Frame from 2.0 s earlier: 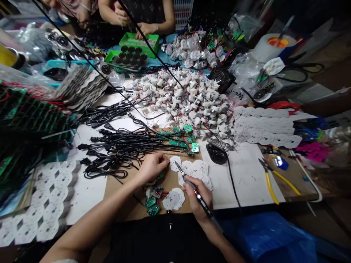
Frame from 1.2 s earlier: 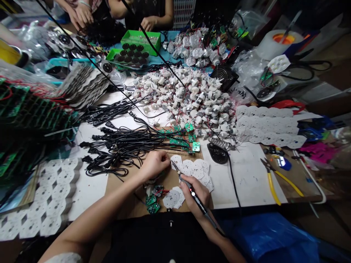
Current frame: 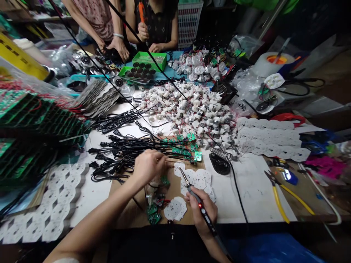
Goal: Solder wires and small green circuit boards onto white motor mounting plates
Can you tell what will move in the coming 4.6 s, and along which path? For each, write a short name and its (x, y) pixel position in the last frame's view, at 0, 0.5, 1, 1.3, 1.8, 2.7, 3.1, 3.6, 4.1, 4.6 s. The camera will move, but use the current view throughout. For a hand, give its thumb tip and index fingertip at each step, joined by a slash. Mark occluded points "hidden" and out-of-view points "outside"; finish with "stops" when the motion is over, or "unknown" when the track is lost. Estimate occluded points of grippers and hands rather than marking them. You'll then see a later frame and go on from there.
small white motor with wires: hidden (159, 127) (151, 150) hidden hidden hidden hidden hidden hidden hidden
left hand: (164, 155)/(162, 159) (163, 127)/(163, 125) (161, 138)/(159, 138) (168, 165)/(168, 166) (172, 167)/(171, 169) (170, 169)/(169, 172) stops

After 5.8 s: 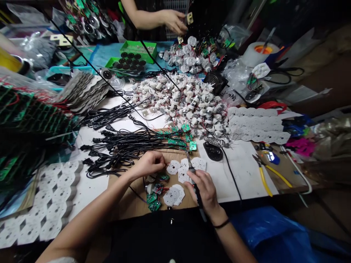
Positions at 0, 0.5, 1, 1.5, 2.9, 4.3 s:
soldering iron: (196, 190) (194, 188) (189, 186) (181, 178) (232, 184) (191, 191)
white mounting plate: (173, 167) (171, 182) (175, 182) stops
white mounting plate: (184, 175) (184, 175) (184, 175) (174, 163) (178, 161) (175, 161)
small green circuit board with cord: (164, 178) (159, 185) hidden hidden hidden hidden
left hand: (162, 164)/(162, 167) (165, 181)/(168, 178) (167, 184)/(167, 188) (165, 154)/(170, 150) (169, 159)/(170, 161) (163, 158)/(163, 160)
right hand: (188, 180)/(187, 172) (187, 176)/(183, 168) (184, 175)/(179, 167) (177, 165)/(175, 156) (222, 169)/(220, 164) (182, 181)/(180, 176)

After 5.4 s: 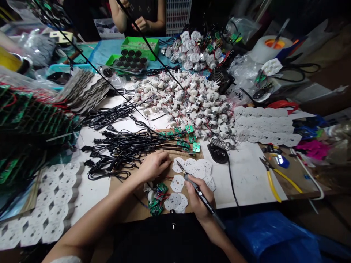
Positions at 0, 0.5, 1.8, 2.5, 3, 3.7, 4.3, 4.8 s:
left hand: (168, 160)/(166, 162) (170, 160)/(168, 162) (167, 158)/(166, 161) (144, 115)/(150, 118) (149, 110)/(147, 111) (170, 159)/(171, 160) stops

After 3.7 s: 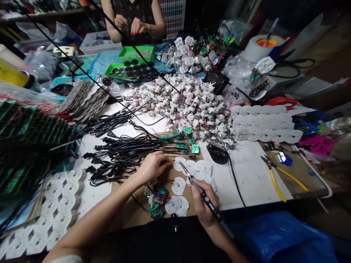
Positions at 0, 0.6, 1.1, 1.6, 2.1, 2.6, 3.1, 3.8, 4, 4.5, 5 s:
right hand: (194, 186)/(193, 180) (192, 184)/(191, 178) (191, 183)/(190, 177) stops

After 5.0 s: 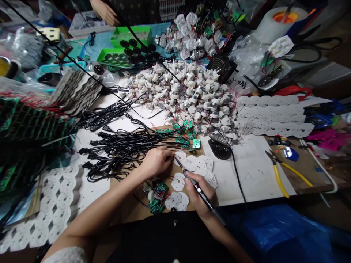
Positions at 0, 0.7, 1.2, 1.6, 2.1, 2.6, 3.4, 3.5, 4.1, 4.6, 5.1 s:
soldering iron: (199, 189) (205, 192) (210, 199) (221, 202) (245, 197) (244, 190) (239, 189) (239, 191) (215, 212) (211, 214) (218, 210)
white mounting plate: (180, 159) (177, 160) (175, 181) stops
small green circuit board with cord: hidden hidden hidden (181, 143) (190, 173) (189, 172) hidden hidden hidden hidden hidden
left hand: (169, 157)/(169, 160) (167, 159)/(168, 161) (167, 175)/(170, 175) (170, 163)/(171, 152) (186, 164)/(191, 161) (199, 167)/(198, 165) (180, 166)/(179, 169) (179, 168)/(178, 171) (178, 172)/(176, 176) (178, 172)/(176, 175) (181, 174)/(179, 174)
right hand: (189, 179)/(186, 175) (193, 181)/(192, 175) (198, 186)/(198, 179) (207, 187)/(208, 180) (232, 182)/(234, 176) (231, 172)/(232, 166) (228, 169)/(228, 165) (227, 174)/(228, 170) (203, 198)/(200, 193) (200, 199)/(197, 195) (207, 198)/(204, 191)

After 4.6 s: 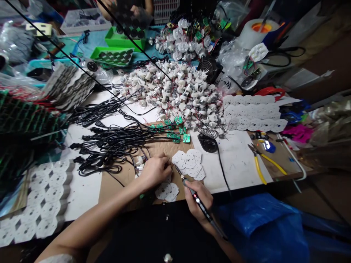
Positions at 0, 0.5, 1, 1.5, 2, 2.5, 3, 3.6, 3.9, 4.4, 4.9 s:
soldering iron: (197, 199) (204, 196) (206, 194) (205, 193) (200, 191) (197, 192) (205, 190) (208, 182) stops
small white motor with wires: hidden hidden hidden hidden hidden hidden hidden hidden hidden (140, 104) (146, 136)
left hand: (169, 165)/(167, 168) (172, 166)/(170, 167) (174, 172)/(174, 171) (172, 166)/(173, 168) (168, 164)/(169, 166) (168, 164)/(169, 166) (167, 164)/(169, 166) (167, 150)/(165, 151) (143, 106)/(146, 107) (140, 102)/(142, 103) (143, 123)/(144, 125)
right hand: (188, 188)/(185, 184) (195, 186)/(192, 181) (197, 185)/(195, 179) (196, 185)/(194, 179) (190, 183)/(188, 178) (189, 183)/(186, 179) (196, 183)/(194, 177) (202, 177)/(201, 171) (202, 176)/(201, 171) (203, 175)/(201, 170) (200, 174)/(197, 168)

